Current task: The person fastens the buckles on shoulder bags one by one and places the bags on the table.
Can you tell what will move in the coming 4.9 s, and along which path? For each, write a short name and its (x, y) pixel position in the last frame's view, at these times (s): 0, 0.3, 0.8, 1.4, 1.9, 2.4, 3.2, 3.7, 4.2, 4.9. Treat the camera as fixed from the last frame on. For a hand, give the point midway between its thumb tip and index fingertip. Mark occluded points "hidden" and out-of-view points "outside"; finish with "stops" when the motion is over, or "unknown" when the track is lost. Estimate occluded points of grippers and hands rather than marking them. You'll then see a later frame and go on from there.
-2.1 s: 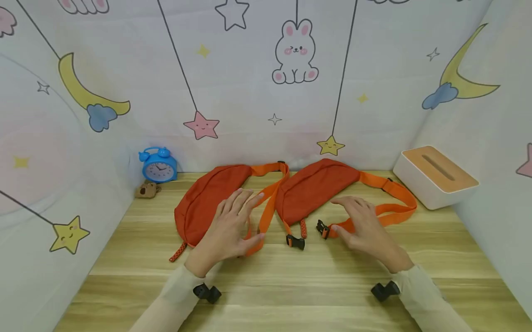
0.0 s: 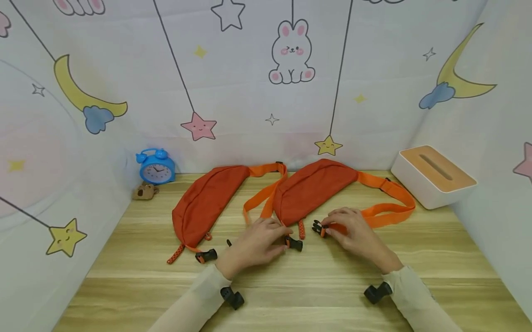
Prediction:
right hand: (319, 227) (320, 225) (319, 224) (319, 225) (317, 228) (314, 231) (310, 235) (307, 235) (305, 237) (304, 233)

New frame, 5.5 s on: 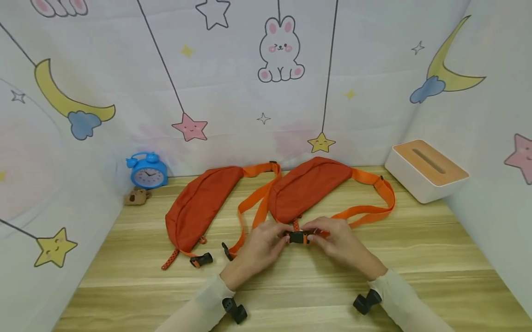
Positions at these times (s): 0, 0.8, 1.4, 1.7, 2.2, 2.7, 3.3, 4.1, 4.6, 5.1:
left hand: (286, 232) (287, 238) (278, 229) (266, 227) (243, 222) (221, 223) (207, 230) (197, 242) (200, 250) (199, 252)
right hand: (299, 233) (303, 236) (298, 237) (291, 231) (282, 230) (273, 234) (259, 240) (240, 244) (228, 249) (224, 255)

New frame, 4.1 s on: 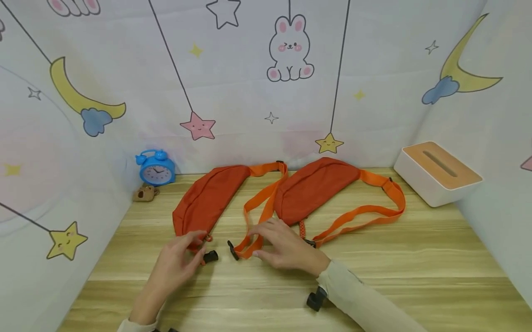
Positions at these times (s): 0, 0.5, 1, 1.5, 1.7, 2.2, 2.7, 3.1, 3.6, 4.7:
right hand: (246, 243) (233, 247) (230, 253) (230, 253) (230, 251) (227, 249) (225, 249) (222, 250) (222, 247) (223, 243)

